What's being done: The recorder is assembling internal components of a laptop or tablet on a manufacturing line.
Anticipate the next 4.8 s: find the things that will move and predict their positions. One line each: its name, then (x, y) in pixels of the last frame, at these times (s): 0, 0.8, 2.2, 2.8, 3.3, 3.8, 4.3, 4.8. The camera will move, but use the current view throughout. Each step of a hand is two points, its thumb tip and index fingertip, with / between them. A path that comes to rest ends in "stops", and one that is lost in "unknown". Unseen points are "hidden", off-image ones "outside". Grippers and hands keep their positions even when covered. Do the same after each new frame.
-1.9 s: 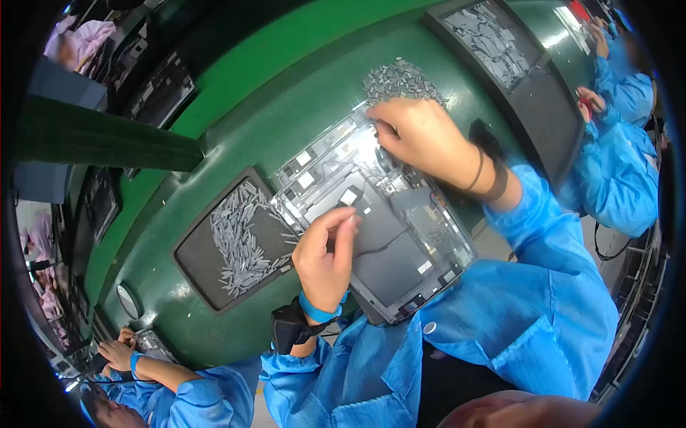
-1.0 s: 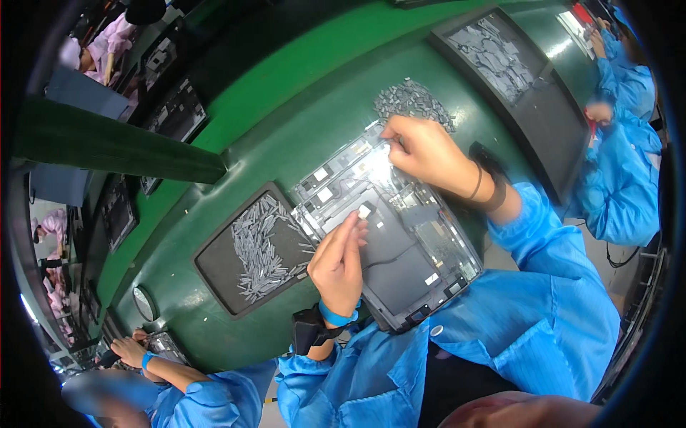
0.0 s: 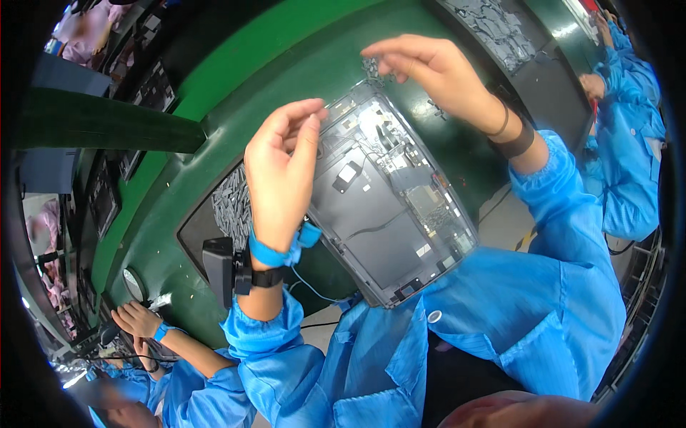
open gray laptop chassis: (381, 203) (381, 203) (381, 203) (381, 203) (381, 203) (381, 203) (381, 203) (365, 202)
flat gray cover plate: (405, 181) (405, 181) (383, 126) (366, 112) (362, 112) (364, 114) hidden hidden
thin gray adhesive strip: (325, 107) (354, 102) hidden hidden hidden hidden hidden hidden
left hand: (316, 116)/(317, 103) (348, 114)/(346, 108) (378, 119)/(376, 107) (345, 115)/(348, 102) (344, 116)/(347, 105) (349, 114)/(349, 106) (314, 252)/(296, 225) (348, 268)/(335, 234)
right hand: (387, 61)/(370, 57) (369, 103)/(374, 97) (415, 147)/(407, 132) (400, 136)/(385, 125) (394, 136)/(381, 130) (402, 140)/(387, 126) (445, 171)/(440, 129) (431, 190)/(422, 145)

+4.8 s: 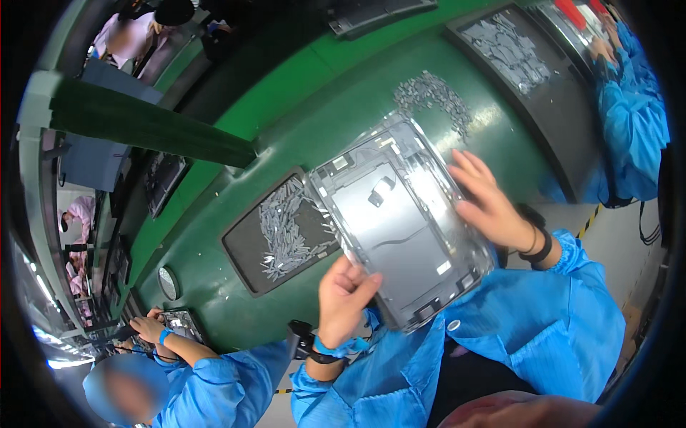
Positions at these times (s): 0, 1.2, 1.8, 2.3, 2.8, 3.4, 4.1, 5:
open gray laptop chassis: (399, 219) (221, 121) stops
open gray laptop chassis: (381, 15) (354, 14) (405, 183) (417, 215) stops
left hand: (379, 277)/(370, 246) (320, 58)/(322, 64) (376, 215)/(367, 188) (373, 264)/(364, 263) (385, 176)/(381, 163) (288, 230)/(286, 224) (300, 234)/(296, 231) (293, 230)/(288, 236)
right hand: (457, 209)/(450, 168) outside/(394, 1) (472, 101)/(461, 82) (454, 179)/(439, 164) (451, 116)/(447, 111) (450, 102)/(453, 97) (438, 119)/(435, 117) (421, 128)/(415, 122)

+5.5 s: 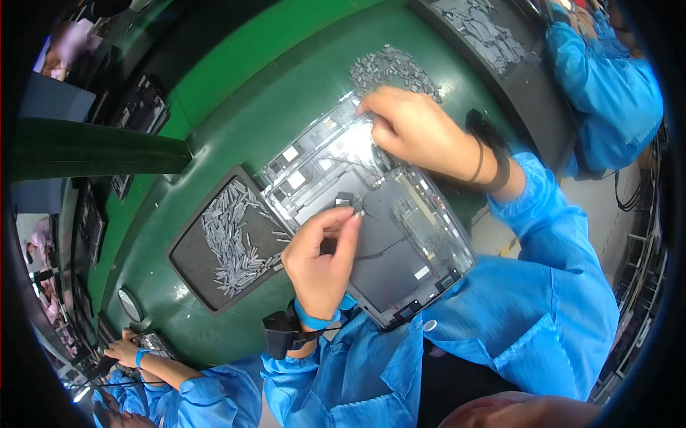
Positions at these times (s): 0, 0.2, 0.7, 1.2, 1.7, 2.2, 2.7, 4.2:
flat gray cover plate: (382, 197) (382, 197) (382, 197) (382, 197) (382, 197) (382, 197) (382, 197) (372, 156)
thin gray adhesive strip: (358, 212) (341, 202) (365, 212) (381, 201) (326, 152) (345, 120) (344, 120) hidden
left hand: (349, 221)/(342, 210) (334, 219)/(331, 197) (362, 222)/(340, 181) (372, 216)/(380, 204) (320, 157)/(321, 155) (337, 128)/(332, 124) (338, 132)/(336, 124) (356, 154)/(348, 147)
right hand: (380, 123)/(367, 112) (380, 125)/(367, 109) (373, 213)/(367, 204) (393, 193)/(382, 186) (381, 109)/(366, 99) (358, 119)/(363, 111) (366, 121)/(364, 112) (408, 173)/(404, 166)

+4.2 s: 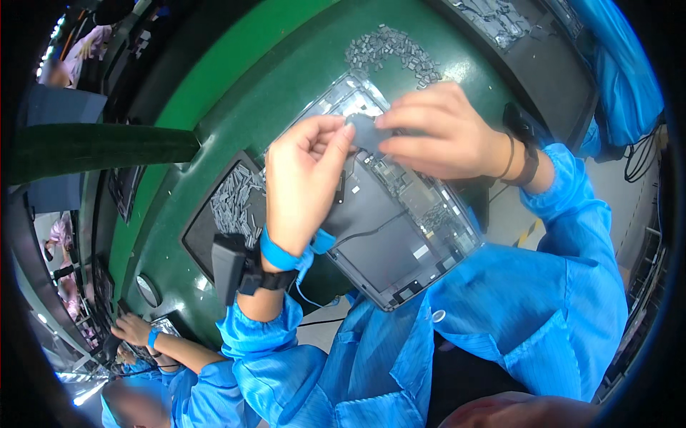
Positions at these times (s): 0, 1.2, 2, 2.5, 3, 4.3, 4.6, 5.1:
open gray laptop chassis: (377, 198) (377, 198) (361, 189) (273, 44) (232, 32) (157, 88) stops
flat gray cover plate: (366, 133) (353, 106) hidden hidden hidden hidden hidden hidden
left hand: (351, 131)/(344, 125) (335, 110)/(332, 101) (338, 258)/(313, 224) (220, 82)/(233, 79) (235, 45)/(235, 49) (252, 200)/(248, 198) (251, 198)/(244, 196) (235, 194)/(229, 195)
right hand: (405, 149)/(398, 141) (403, 140)/(383, 124) (436, 185)/(423, 146) (426, 31)/(409, 28) (369, 72)/(364, 63) (391, 74)/(389, 69) (385, 68)/(383, 64) (380, 62)/(379, 57)

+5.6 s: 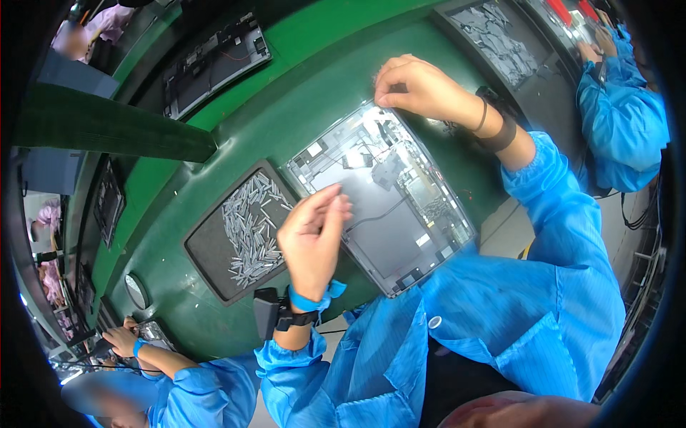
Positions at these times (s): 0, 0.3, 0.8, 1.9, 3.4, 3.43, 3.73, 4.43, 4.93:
flat gray cover plate: (388, 169) (388, 169) (388, 169) (388, 169) (388, 169) (388, 169) (388, 169) (379, 129) (376, 123)
thin gray adhesive strip: (342, 190) (358, 184) hidden (373, 169) (356, 108) (357, 108) hidden hidden hidden
left hand: (336, 201)/(333, 184) (355, 197)/(353, 181) unknown
right hand: (383, 99)/(382, 95) (386, 101)/(385, 101) (389, 104)/(386, 95) (379, 147)/(369, 147) (374, 108)/(377, 104) (374, 109)/(378, 104) (389, 117)/(381, 107) (415, 148)/(403, 137) (409, 141)/(397, 134)

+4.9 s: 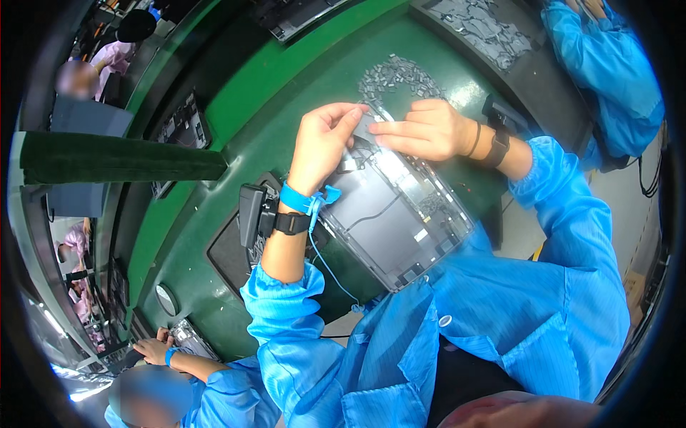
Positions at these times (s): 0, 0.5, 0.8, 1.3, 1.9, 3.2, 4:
open gray laptop chassis: (384, 199) (384, 199) (384, 199) (384, 199) (384, 199) (383, 205) (280, 101)
open gray laptop chassis: (302, 15) (302, 15) (302, 15) (302, 15) (302, 15) (302, 15) (244, 11)
left hand: (359, 112)/(365, 112) (343, 121)/(343, 111) (343, 119)/(345, 109) (344, 118)/(347, 108) (347, 117)/(347, 108) (359, 232)/(351, 235) (269, 124)/(272, 125)
right hand: (400, 140)/(385, 135) (391, 132)/(379, 126) (388, 135)/(376, 128) (391, 134)/(372, 123) (401, 136)/(376, 121) (355, 80)/(359, 55) outside

